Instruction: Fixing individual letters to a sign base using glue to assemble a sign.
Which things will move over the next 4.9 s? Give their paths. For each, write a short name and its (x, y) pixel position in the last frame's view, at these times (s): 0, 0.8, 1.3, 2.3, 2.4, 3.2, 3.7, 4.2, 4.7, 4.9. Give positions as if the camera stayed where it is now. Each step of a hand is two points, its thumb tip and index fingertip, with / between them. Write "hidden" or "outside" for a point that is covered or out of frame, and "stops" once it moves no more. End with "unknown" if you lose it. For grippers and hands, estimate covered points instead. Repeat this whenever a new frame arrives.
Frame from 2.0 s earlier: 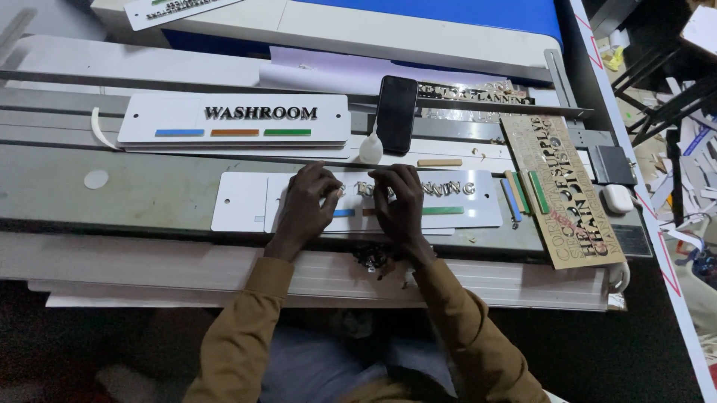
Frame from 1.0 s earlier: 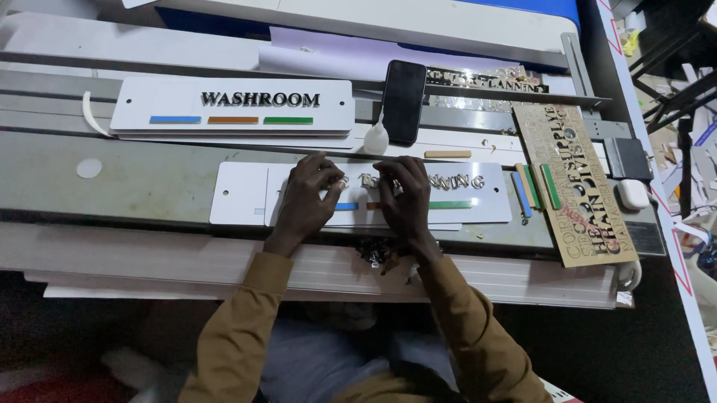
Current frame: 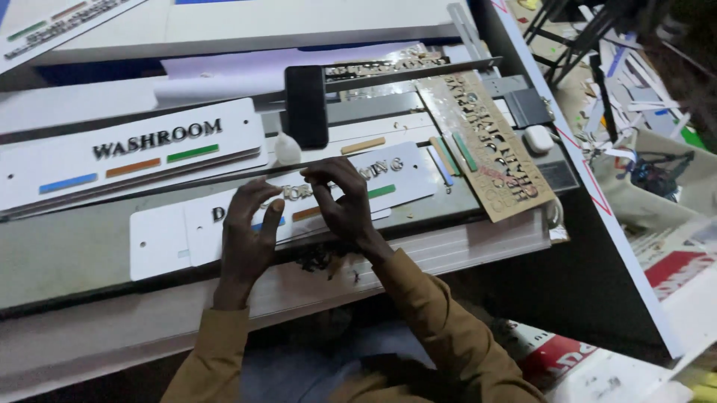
small white glue bottle: (287, 148) (287, 148) (287, 148) (287, 148) (287, 148) (287, 148) (286, 145) (294, 154) (321, 158) (328, 161)
gold letter T: (281, 195) (281, 195) (281, 195) (283, 189) (285, 189) (254, 186) (241, 203) (255, 211) stops
bunch of loose gold letters: (299, 191) (299, 191) (299, 191) (302, 188) (306, 186) (333, 176) (328, 177) (322, 178) (316, 179) (316, 179)
left hand: (281, 200)/(281, 192) (413, 245)/(428, 243) (254, 211)/(259, 208) (279, 197)/(277, 182) (285, 196)/(281, 180) (258, 195)/(254, 179) (245, 210)/(240, 199) (258, 216)/(257, 206) stops
right hand: (312, 178)/(301, 173) (425, 206)/(419, 200) (341, 203)/(327, 199) (304, 192)/(292, 180) (305, 192)/(294, 184) (320, 178)/(310, 150) (284, 161)/(284, 132) (289, 163)/(294, 146) (313, 165)/(317, 147) (320, 167)/(327, 150)

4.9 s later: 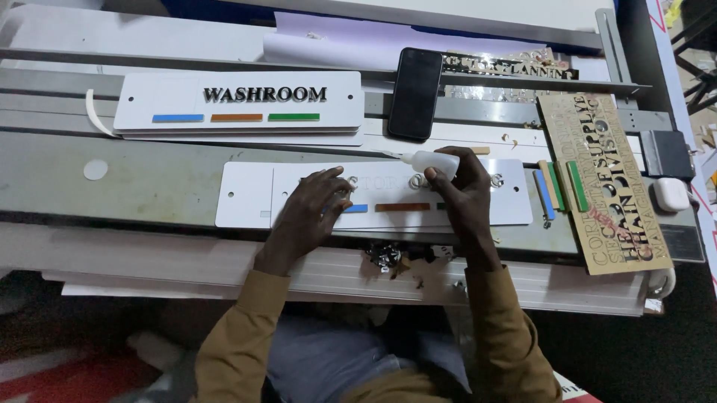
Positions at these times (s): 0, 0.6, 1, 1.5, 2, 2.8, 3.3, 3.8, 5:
small white glue bottle: (432, 163) (423, 174) (422, 176) (415, 178) (414, 180) (418, 177) (419, 178) (420, 176) (417, 182)
right hand: (427, 170)/(437, 153) (415, 183)/(426, 163) (413, 183)/(424, 166) (410, 186)/(419, 169) (407, 187)/(414, 169) (410, 183)/(422, 166) (411, 182)/(423, 167) (412, 182)/(424, 167) (410, 186)/(420, 173)

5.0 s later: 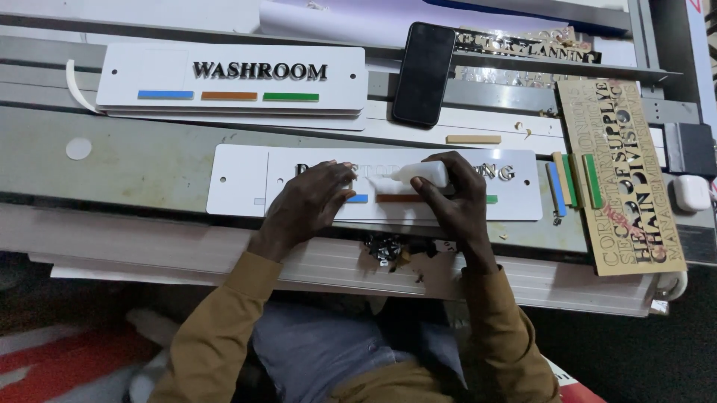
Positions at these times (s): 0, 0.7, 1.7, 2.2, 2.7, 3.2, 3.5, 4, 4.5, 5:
small white glue bottle: (422, 175) (437, 162) (488, 130) (473, 119) stops
gold letter T: hidden hidden hidden hidden (349, 180) (355, 215) (361, 214) (381, 189) (373, 168) (369, 170)
left hand: (354, 195)/(356, 179) (354, 192)/(355, 177) (357, 190)/(357, 173) (357, 189)/(358, 175) (355, 196)/(355, 173) (354, 229)/(356, 210) (361, 228)/(362, 212) (357, 202)/(357, 187) (345, 180)/(354, 178) (341, 182)/(353, 182)
right hand: (414, 178)/(425, 164) (434, 170)/(448, 153) (478, 142)/(491, 112) (473, 134)/(492, 91) (403, 193)/(401, 169) (367, 228)/(357, 207) (372, 225)/(360, 203) (384, 194)/(382, 177) (379, 178)/(375, 162) (379, 178)/(374, 163)

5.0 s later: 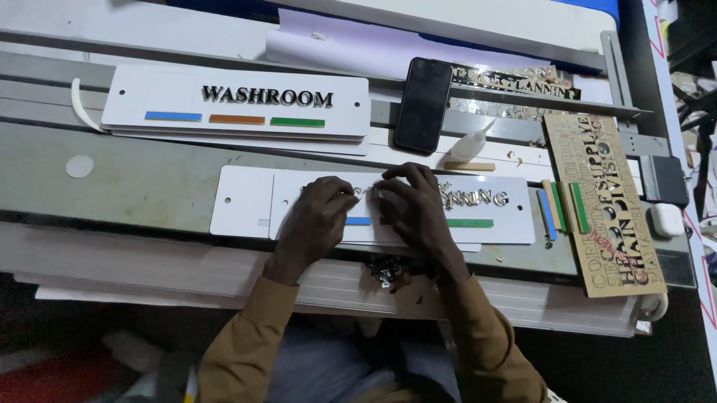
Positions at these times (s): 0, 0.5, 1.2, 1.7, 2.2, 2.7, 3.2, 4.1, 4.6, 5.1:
left hand: (344, 205)/(355, 206) (346, 204)/(356, 203) (342, 204)/(360, 194) (340, 206)/(365, 194) (342, 205)/(365, 196) (340, 205)/(365, 193) stops

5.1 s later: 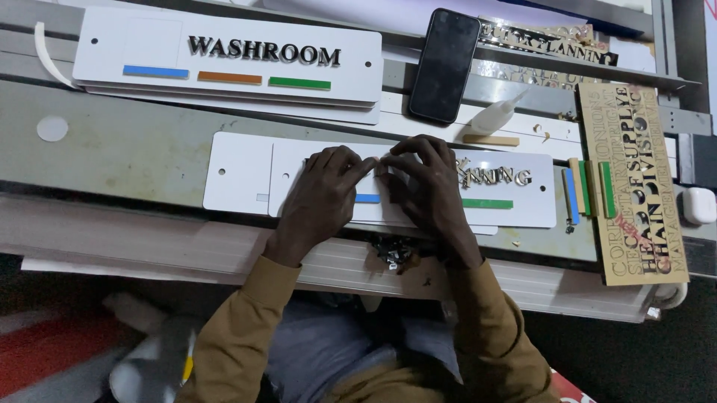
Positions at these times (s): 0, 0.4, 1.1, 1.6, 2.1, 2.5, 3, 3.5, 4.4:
left hand: (347, 181)/(375, 164) (348, 182)/(375, 167) (349, 183)/(376, 168) (349, 182)/(376, 170) (351, 184)/(375, 175) (353, 187)/(380, 175) (353, 189)/(379, 173) (354, 187)/(381, 166) (357, 189)/(375, 179)
right hand: (388, 178)/(382, 162) (390, 178)/(383, 158) (387, 186)/(384, 171) (386, 189)/(383, 174) (391, 188)/(384, 176) (390, 188)/(388, 183) (388, 184)/(384, 182) (391, 184)/(379, 171) (389, 193)/(384, 180)

